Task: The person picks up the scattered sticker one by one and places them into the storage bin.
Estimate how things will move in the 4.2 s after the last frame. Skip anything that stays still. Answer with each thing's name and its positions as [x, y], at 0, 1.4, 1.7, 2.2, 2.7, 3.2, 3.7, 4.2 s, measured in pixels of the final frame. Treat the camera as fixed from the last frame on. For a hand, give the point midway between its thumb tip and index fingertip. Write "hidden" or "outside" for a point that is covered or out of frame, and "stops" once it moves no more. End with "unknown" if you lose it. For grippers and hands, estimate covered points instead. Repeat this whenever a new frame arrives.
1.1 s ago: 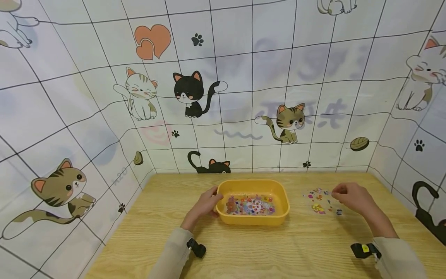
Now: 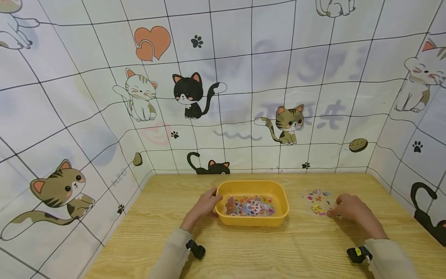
right hand: [336, 208] [335, 212] [336, 212] [335, 203] [331, 208] [337, 202] [335, 201] [336, 192]

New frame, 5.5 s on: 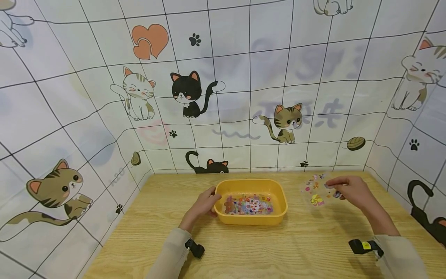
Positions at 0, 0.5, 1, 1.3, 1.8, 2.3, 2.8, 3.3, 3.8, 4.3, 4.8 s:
clear sheet of colorful stickers: [321, 190] [320, 189] [319, 187] [318, 187] [319, 187] [319, 187] [317, 186] [312, 186] [301, 185] [278, 186] [258, 193]
right hand: [333, 185] [332, 182] [332, 180] [332, 179] [332, 179] [331, 179] [330, 178] [324, 178] [312, 177] [287, 177] [262, 185]

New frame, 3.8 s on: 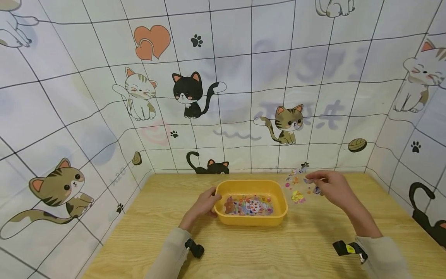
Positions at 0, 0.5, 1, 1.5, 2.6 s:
clear sheet of colorful stickers: [301, 186] [278, 187] [258, 194] [253, 198] [250, 205]
right hand: [313, 178] [288, 178] [262, 186] [261, 192] [266, 205]

